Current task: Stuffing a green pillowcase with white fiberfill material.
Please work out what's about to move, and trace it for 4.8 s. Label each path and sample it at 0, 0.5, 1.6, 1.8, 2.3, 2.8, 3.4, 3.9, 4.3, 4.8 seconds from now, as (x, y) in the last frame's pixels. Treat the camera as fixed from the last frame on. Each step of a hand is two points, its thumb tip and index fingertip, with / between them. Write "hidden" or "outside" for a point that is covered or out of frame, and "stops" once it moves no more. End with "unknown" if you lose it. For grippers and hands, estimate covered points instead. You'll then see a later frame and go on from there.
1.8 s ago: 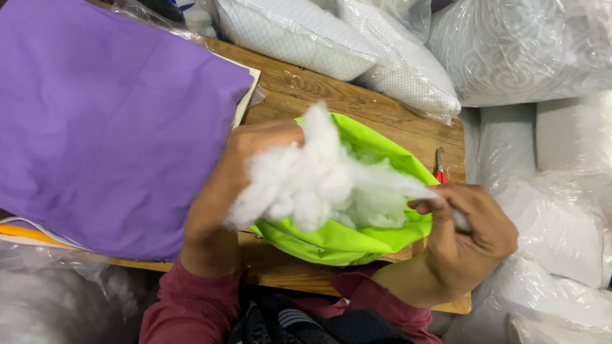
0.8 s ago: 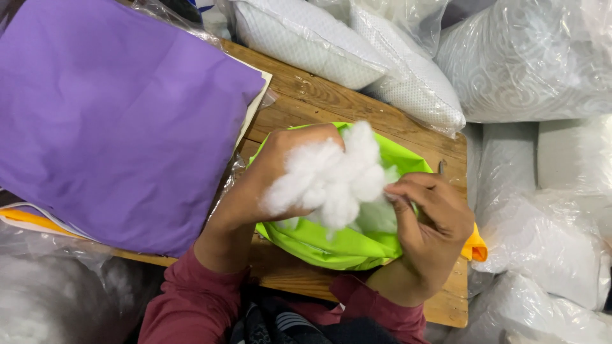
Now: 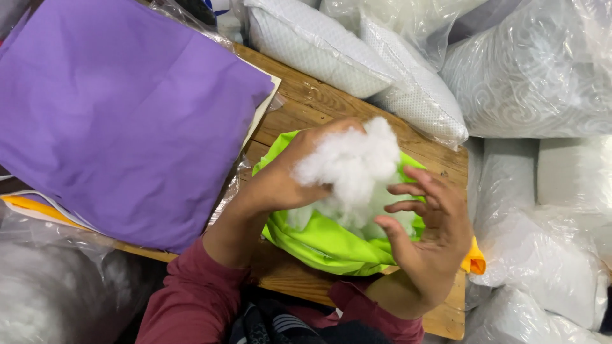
clump of white fiberfill: (350, 167) (312, 139) (282, 111) (312, 136) (294, 152) (351, 200) (348, 185) (330, 167) (347, 170) (265, 140)
left hand: (337, 196)/(366, 138) (319, 154)/(329, 120) (309, 141)/(312, 117) (319, 155)/(314, 128) (315, 159)/(314, 116) (340, 196)/(354, 183) (360, 200)/(344, 180) (331, 184)/(345, 157) (332, 200)/(366, 146) (272, 167)/(276, 97)
right hand: (377, 215)/(424, 180) (412, 201)/(404, 202) (375, 192)/(374, 182) (348, 197)/(353, 203) (366, 232)/(369, 214) (347, 217)/(352, 209) (387, 213)/(412, 181) (398, 203)/(390, 203) (395, 209)/(435, 171) (420, 199)/(416, 198)

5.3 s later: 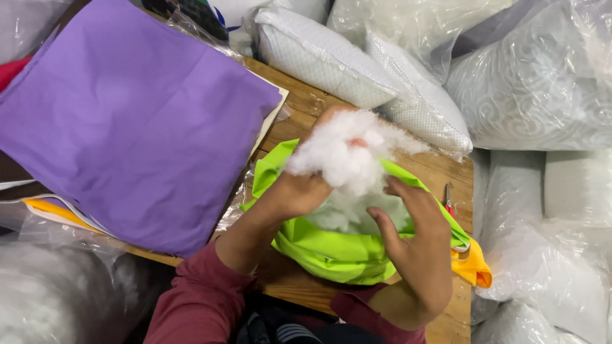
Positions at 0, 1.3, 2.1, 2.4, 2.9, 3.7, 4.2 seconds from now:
lime green pillowcase: (349, 218) (349, 218) (349, 218) (349, 218) (349, 218) (340, 216) (338, 199)
clump of white fiberfill: (346, 148) (364, 199) (370, 187) (298, 146) (346, 195) (337, 198) (358, 199)
left hand: (343, 171)/(335, 113) (368, 207)/(373, 189) (383, 209)/(383, 165) (300, 156)/(324, 126) (332, 196)/(348, 181) (317, 201)/(351, 167) (337, 208)/(362, 180)
right hand: (372, 209)/(386, 184) (387, 200)/(379, 196) (386, 209)/(383, 191) (445, 196)/(443, 192) (336, 223)/(337, 212) (348, 253)/(357, 211) (383, 200)/(379, 197)

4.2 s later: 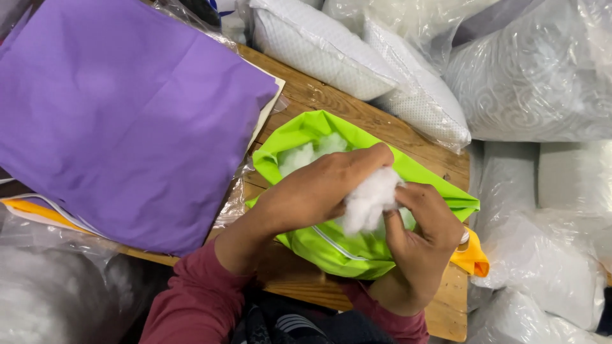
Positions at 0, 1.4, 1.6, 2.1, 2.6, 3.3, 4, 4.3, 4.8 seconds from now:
lime green pillowcase: (349, 199) (380, 186) (380, 186) (385, 176) stops
clump of white fiberfill: (369, 199) (357, 183) (362, 183) (392, 174) (332, 112) (374, 158) (367, 141) (406, 170) (388, 148)
left hand: (347, 207)/(375, 179) (335, 186)/(351, 165) (338, 186)/(361, 162) (401, 186)/(407, 153) (348, 108)/(354, 92) (388, 148)/(384, 138) (390, 131)/(373, 109) (419, 192)/(419, 150) (395, 149)/(397, 131)
right hand: (395, 199)/(391, 196) (398, 192)/(437, 155) (405, 187)/(407, 173) (397, 197)/(406, 182) (440, 169)/(463, 156) (414, 184)/(422, 183) (405, 203)/(449, 170) (420, 176)/(425, 176) (453, 172)/(454, 177)

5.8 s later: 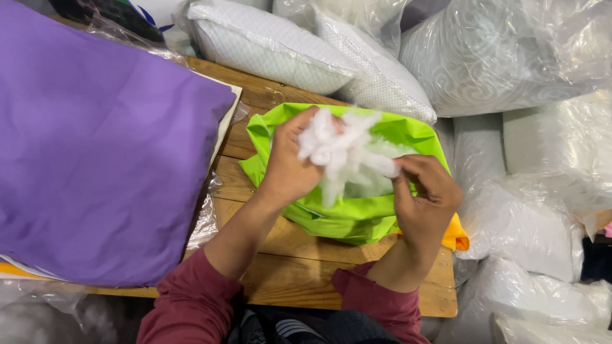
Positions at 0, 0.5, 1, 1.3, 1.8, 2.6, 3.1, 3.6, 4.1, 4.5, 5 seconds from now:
clump of white fiberfill: (337, 145) (351, 170) (339, 154) (339, 149) (299, 125) (315, 128) (337, 143) (317, 151) (315, 157) (309, 155) (311, 163)
left hand: (346, 150)/(338, 131) (328, 173)/(357, 158) (313, 164)/(340, 125) (321, 167)/(344, 121) (270, 134)/(293, 116) (306, 134)/(326, 118) (335, 155)/(350, 139) (325, 163)/(326, 139) (313, 171)/(321, 150) (294, 169)/(314, 154) (308, 180)/(312, 163)
right hand: (390, 165)/(393, 164) (357, 178)/(354, 178) (366, 169)/(374, 154) (333, 145)/(332, 134) (379, 151)/(379, 149) (401, 152)/(394, 148) (352, 155)/(352, 155) (384, 168)/(393, 157) (342, 165)/(346, 148) (358, 169)/(354, 171) (333, 171)/(328, 167)

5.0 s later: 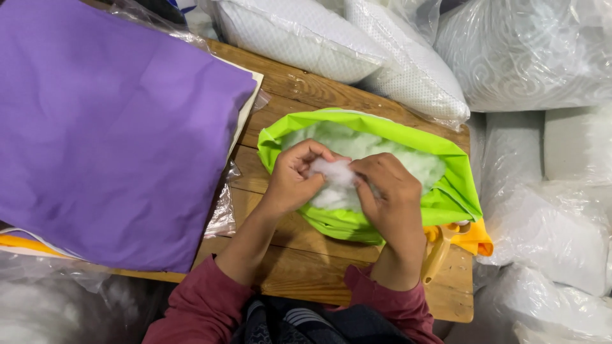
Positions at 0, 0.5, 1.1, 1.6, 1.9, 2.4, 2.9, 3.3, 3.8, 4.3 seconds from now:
lime green pillowcase: (367, 176) (367, 176) (367, 176) (367, 176) (367, 176) (364, 183) (359, 182) (372, 176) (372, 200) (385, 237)
clump of white fiberfill: (334, 171) (302, 141) (341, 158) (382, 161) (364, 169) (349, 215) stops
left hand: (327, 178)/(332, 162) (313, 149)/(297, 133) (315, 151)/(319, 116) (368, 209)/(386, 165) (352, 186)/(355, 170) (333, 189)/(331, 163) (240, 133)/(260, 135) (301, 119)/(292, 114) (259, 159)/(282, 150) (230, 162)/(263, 142)
right hand: (355, 173)/(350, 168) (445, 177)/(438, 156) (385, 159)/(384, 158) (372, 177)/(382, 161) (359, 176)/(366, 158) (409, 170)/(427, 160) (504, 210)/(481, 188) (524, 189)/(461, 166) (515, 238)/(489, 213) (587, 275)/(564, 251)

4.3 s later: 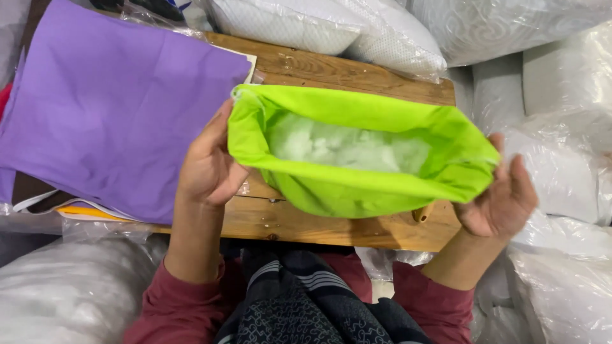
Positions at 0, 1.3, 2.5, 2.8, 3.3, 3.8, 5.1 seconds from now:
lime green pillowcase: (356, 151) (354, 171) (284, 193) stops
clump of white fiberfill: hidden hidden hidden hidden (103, 282) (57, 264) (205, 222)
left hand: (230, 107)/(253, 90) (266, 153)/(269, 134) outside outside (144, 287)/(108, 258) (111, 255)/(76, 244) (249, 218)/(229, 185)
right hand: (518, 156)/(493, 137) (379, 233)/(379, 231) outside (152, 291)/(80, 287) (114, 285)/(74, 288) (48, 301)/outside (248, 263)/(247, 252)

